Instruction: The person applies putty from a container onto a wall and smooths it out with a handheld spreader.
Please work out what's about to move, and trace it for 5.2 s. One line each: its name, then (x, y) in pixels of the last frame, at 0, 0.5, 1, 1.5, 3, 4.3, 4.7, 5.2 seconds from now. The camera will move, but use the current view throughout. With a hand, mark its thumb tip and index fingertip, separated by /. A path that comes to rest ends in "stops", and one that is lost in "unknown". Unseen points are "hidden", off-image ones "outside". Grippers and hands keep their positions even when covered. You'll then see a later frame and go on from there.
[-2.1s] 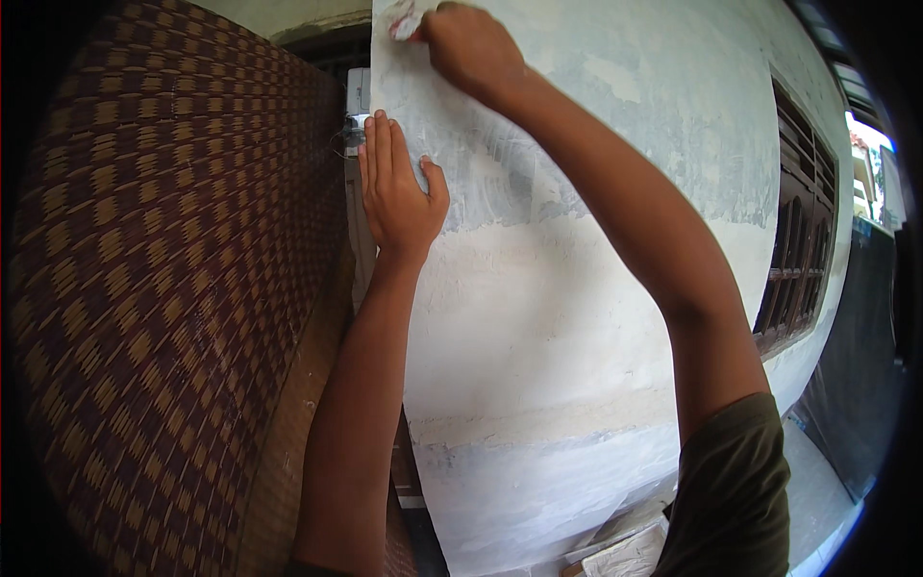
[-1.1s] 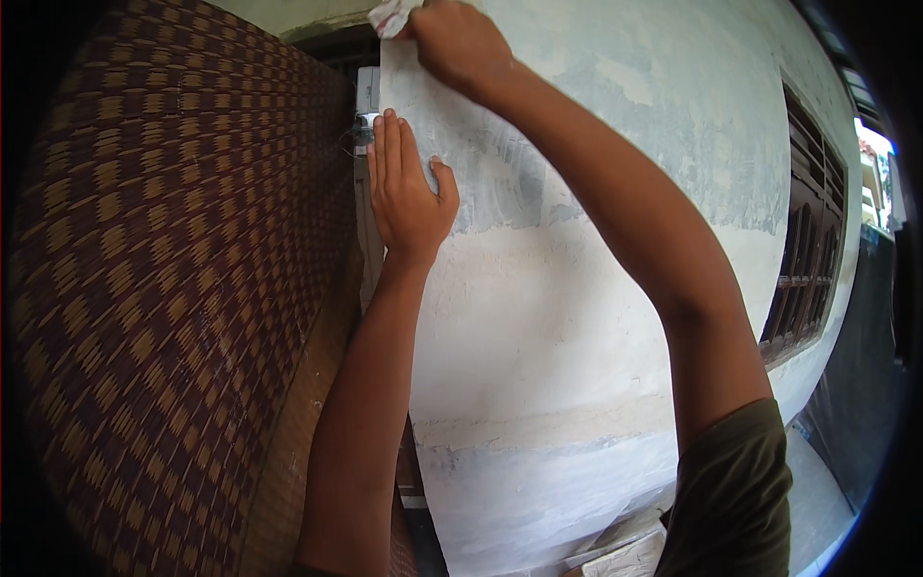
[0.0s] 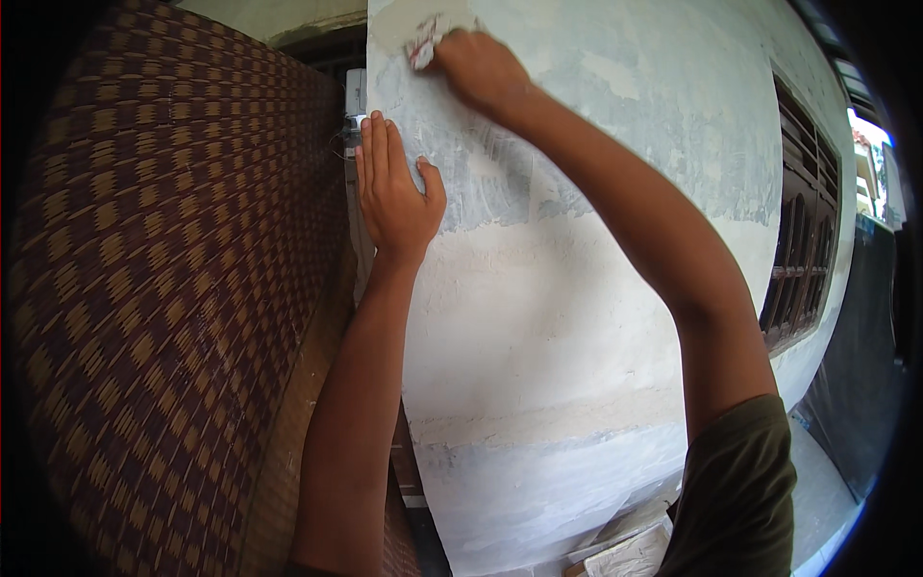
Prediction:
red plastic putty spreader: (424, 46) (408, 56) (394, 69) (401, 90) (380, 105) (422, 41) (404, 15) (397, 25)
right hand: (431, 69)/(433, 61) (437, 69)/(430, 69) (423, 83)/(415, 78) (422, 109)/(420, 107) (416, 119)/(408, 114) (450, 58)/(443, 54) (421, 25)/(429, 26) (426, 42)/(420, 37)

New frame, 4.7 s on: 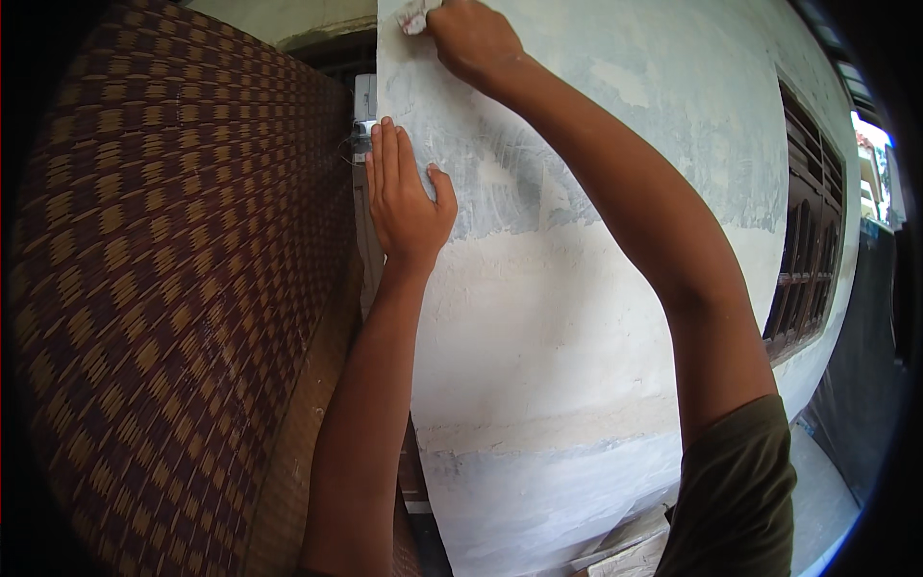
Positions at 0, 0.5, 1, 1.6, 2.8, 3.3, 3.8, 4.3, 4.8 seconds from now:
red plastic putty spreader: (415, 19) (408, 29) (391, 44) (362, 108) (423, 26) (427, 14) (424, 25) (540, 195) (697, 366)
right hand: (433, 29)/(441, 30) (437, 47)/(431, 41) (404, 59)/(409, 56) (396, 127)/(391, 118) (437, 50)/(438, 44) (443, 35)/(447, 32) (439, 44)/(443, 43) (562, 229)/(557, 235) (702, 371)/(687, 384)

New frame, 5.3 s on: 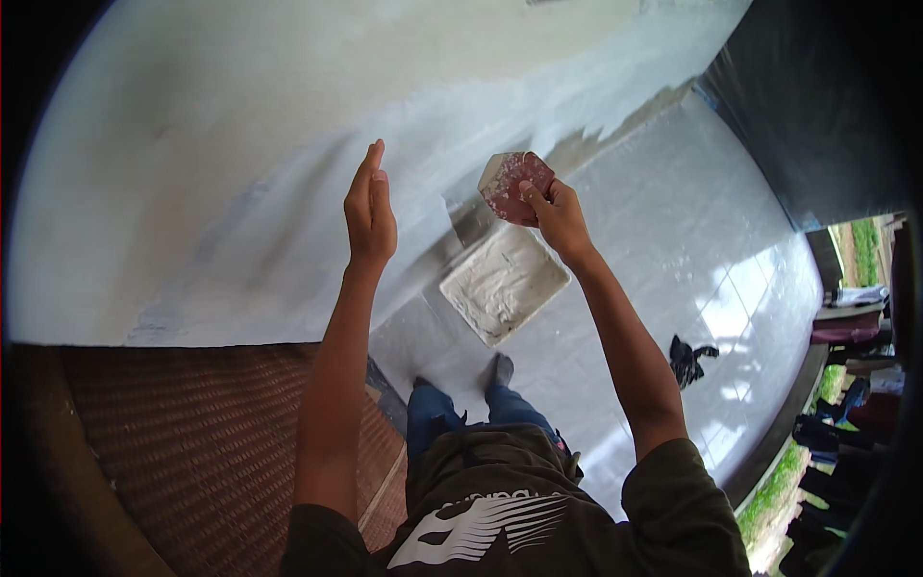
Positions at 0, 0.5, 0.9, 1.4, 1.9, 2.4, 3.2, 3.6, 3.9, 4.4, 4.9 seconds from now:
red plastic putty spreader: (516, 188) (521, 278) (508, 276) (510, 268) (522, 254) (491, 267) (488, 281) (489, 286) (483, 283) (472, 293) (458, 305)
left hand: (377, 171)/(380, 142) (446, 236)/(451, 226) (441, 256)/(445, 249) (434, 265)/(440, 259) unknown
right hand: (523, 181)/(516, 182) (522, 276)/(522, 277) (508, 275)/(514, 281) (511, 265)/(516, 270) (520, 254)/(523, 257) (493, 272)/(489, 267) (490, 283)/(489, 286) (488, 285)/(491, 294) (484, 281)/(482, 288) (472, 289)/(470, 295) (466, 302)/(457, 299)

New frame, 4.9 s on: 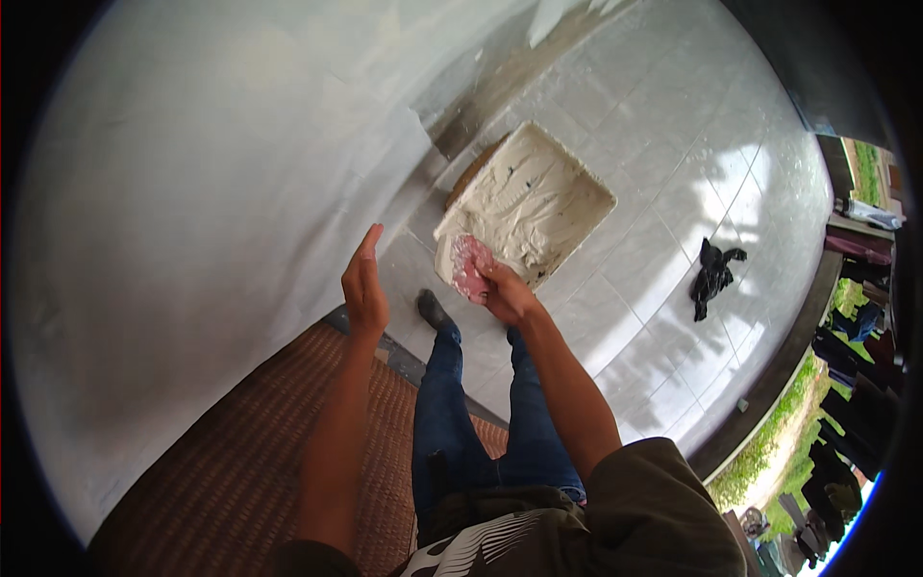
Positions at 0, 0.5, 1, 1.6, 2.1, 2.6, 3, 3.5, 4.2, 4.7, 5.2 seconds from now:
red plastic putty spreader: (467, 267) (355, 281) hidden hidden hidden hidden hidden hidden hidden hidden hidden
left hand: (363, 253)/(373, 228) (137, 468)/(115, 331) unknown
right hand: (479, 261)/(463, 256) (400, 313)/(356, 260) unknown

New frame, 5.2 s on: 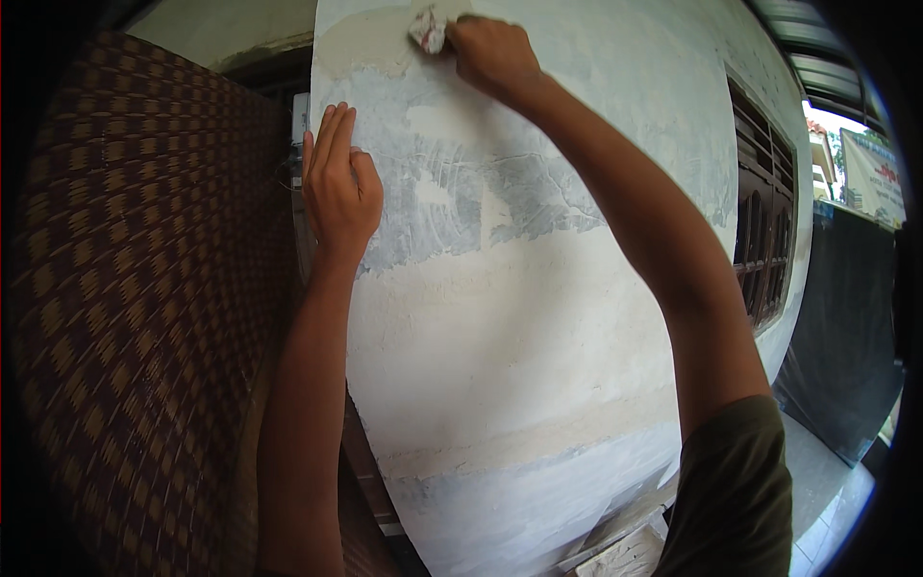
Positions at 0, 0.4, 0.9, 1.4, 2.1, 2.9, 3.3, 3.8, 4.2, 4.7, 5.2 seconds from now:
red plastic putty spreader: (430, 32) (447, 9) (441, 6) (419, 8) (409, 116) (421, 16) (423, 12) (407, 17) (397, 60) (422, 34) (416, 42)
right hand: (465, 50)/(458, 48) (477, 28)/(474, 28) (458, 26)/(452, 25) (441, 22)/(442, 25) (446, 123)/(441, 121) (453, 28)/(452, 30) (449, 40)/(440, 35) (439, 47)/(433, 44) (436, 87)/(423, 84) (455, 60)/(449, 59) (451, 65)/(442, 63)

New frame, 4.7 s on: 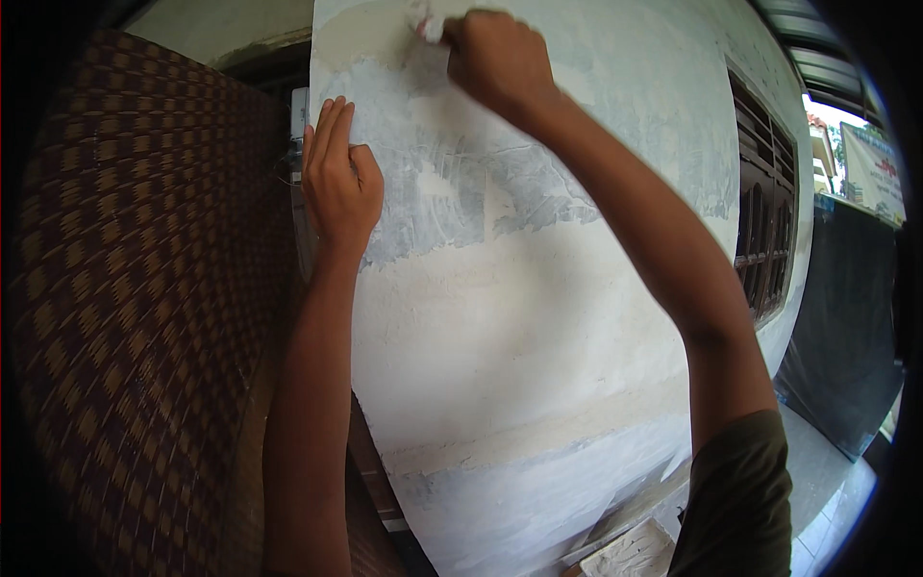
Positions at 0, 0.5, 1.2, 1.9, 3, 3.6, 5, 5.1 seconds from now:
red plastic putty spreader: (428, 25) (422, 32) (393, 29) (395, 57) (454, 6) (436, 13) outside (428, 16)
right hand: (462, 50)/(455, 50) (457, 55)/(448, 53) (410, 47)/(409, 51) (426, 72)/(416, 71) (468, 17)/(468, 23) (452, 26)/(458, 26) (468, 10)/(472, 16) (452, 28)/(453, 30)

